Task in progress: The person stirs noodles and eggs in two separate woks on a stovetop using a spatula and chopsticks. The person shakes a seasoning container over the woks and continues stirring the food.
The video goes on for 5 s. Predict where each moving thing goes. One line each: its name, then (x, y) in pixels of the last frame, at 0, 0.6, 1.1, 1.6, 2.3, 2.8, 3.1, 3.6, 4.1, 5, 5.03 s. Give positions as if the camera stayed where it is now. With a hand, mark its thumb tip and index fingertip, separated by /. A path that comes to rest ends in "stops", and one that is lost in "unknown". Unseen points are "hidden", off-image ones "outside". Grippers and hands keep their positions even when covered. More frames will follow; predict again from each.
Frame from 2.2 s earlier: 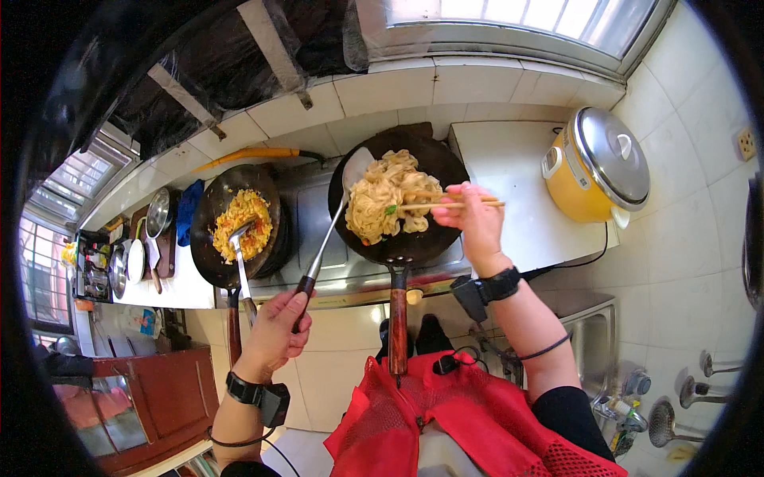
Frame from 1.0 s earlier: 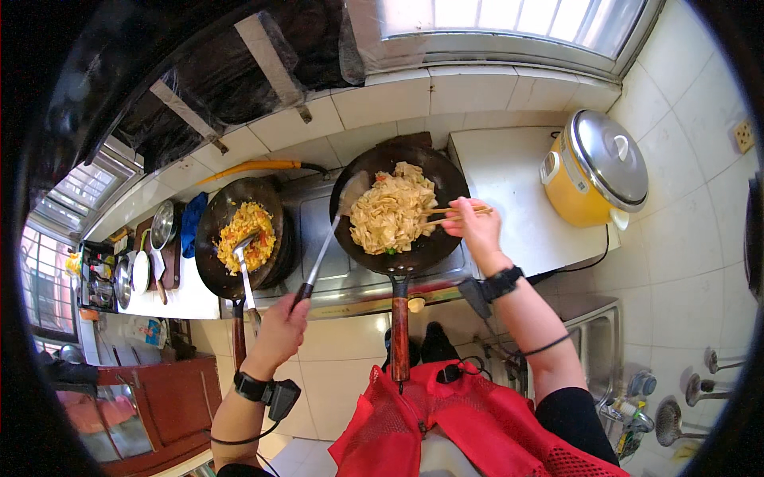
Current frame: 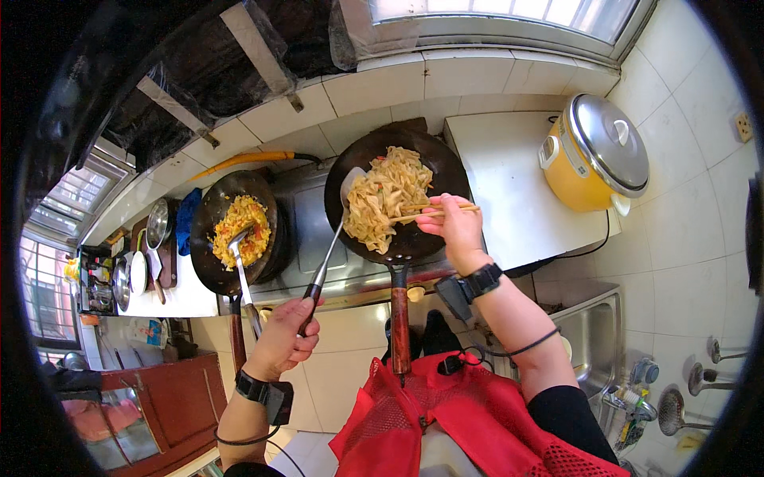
metal spatula with dark handle: (331, 248) (340, 225) (310, 225) (320, 246) (318, 241) (323, 257) (337, 265) (327, 271) (355, 279) (362, 334) (362, 342)
pair of wooden chopsticks: (434, 213) (446, 182) (462, 194) (455, 201) (465, 209) (474, 197) (500, 179) (483, 193) (491, 181) (496, 246) (495, 257)
left hand: (308, 302)/(320, 305) (324, 274)/(332, 279) (290, 296)/(298, 300) (296, 303)/(313, 303) (305, 314)/(308, 313) (307, 329)/(322, 323) (315, 338)/(333, 333) (313, 343)/(331, 339) (324, 347)/(351, 342) (304, 408)/(338, 407) (304, 411)/(339, 411)
right hand: (445, 192)/(433, 199) (441, 170)/(434, 173) (465, 178)/(453, 185) (465, 185)/(450, 189) (464, 193)/(460, 201) (486, 175)/(478, 194) (546, 154)/(520, 173) (508, 169)/(494, 188) (534, 163)/(509, 176) (561, 216)/(550, 232) (569, 218)/(558, 235)

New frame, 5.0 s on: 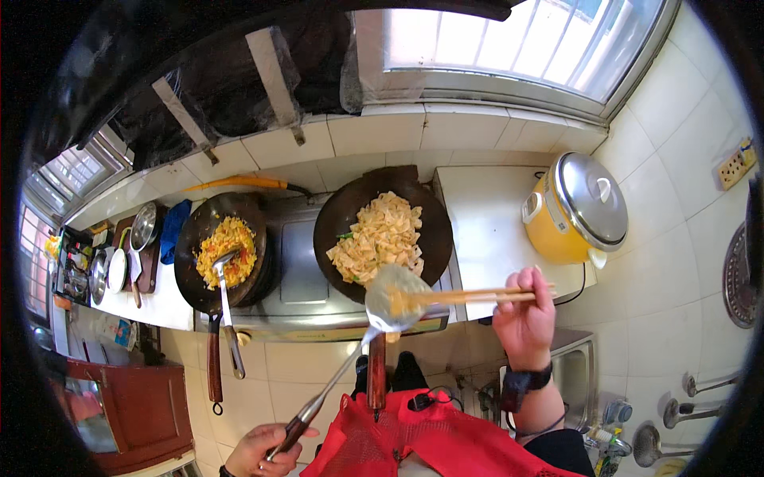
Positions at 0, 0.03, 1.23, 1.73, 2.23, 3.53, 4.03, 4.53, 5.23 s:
metal spatula with dark handle: (343, 367) (343, 374) (305, 328) (305, 326) hidden (315, 322) (320, 323) (341, 332) (331, 373)
pair of wooden chopsticks: (477, 296) (475, 306) (435, 265) (472, 242) (469, 239) (435, 264) (474, 232) (455, 281) (471, 294)
left hand: (281, 431)/(314, 434) (281, 434)/(315, 437) (270, 409)/(299, 405) (276, 401)/(303, 397) unknown
right hand: (540, 270)/(529, 285) (547, 273)/(536, 288) (446, 251)/(438, 264) (506, 229)/(489, 240) (513, 228)/(493, 239) (444, 247)/(437, 258) (522, 217)/(497, 230) (483, 265)/(468, 277) (526, 269)/(511, 285)

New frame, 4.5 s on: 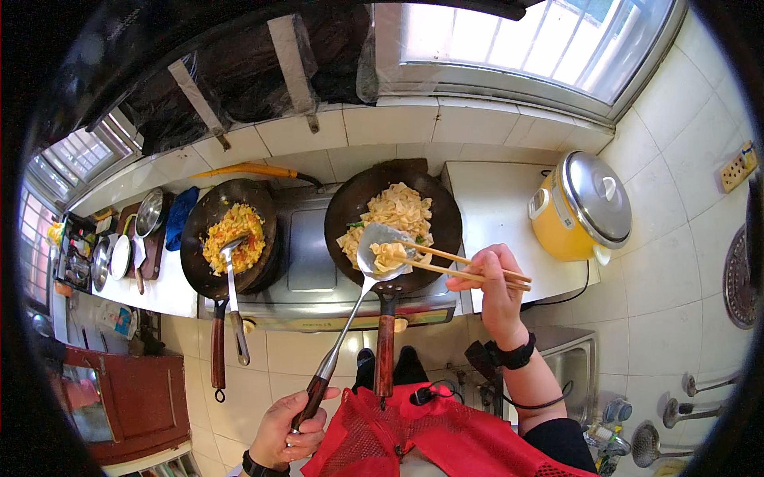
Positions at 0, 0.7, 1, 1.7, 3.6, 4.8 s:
metal spatula with dark handle: (350, 320) (340, 358) (374, 398) (334, 301) (317, 255) (332, 264)
pair of wooden chopsticks: (466, 268) (480, 283) (527, 367) (533, 293) (442, 267) (414, 265)
left hand: (301, 394)/(333, 392) (275, 432)/(312, 434) (283, 459)/(319, 462) (296, 387)/(315, 388) (290, 320)/(287, 322) (303, 324)/(305, 324)
right hand: (493, 253)/(478, 265) (533, 260)/(520, 274) (586, 278)/(578, 304) (584, 259)/(571, 278) (427, 259)/(424, 259) (399, 256)/(394, 256)

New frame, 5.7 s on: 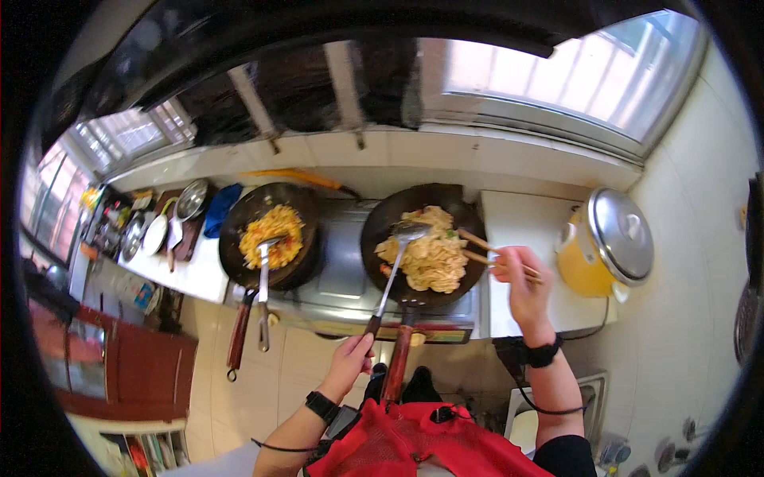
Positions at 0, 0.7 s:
metal spatula with dark handle: (389, 284) (359, 297)
pair of wooden chopsticks: (499, 258) (496, 343)
left hand: (370, 339)/(372, 349) (281, 320)/(288, 322)
right hand: (509, 252)/(501, 254) (483, 329)/(483, 318)

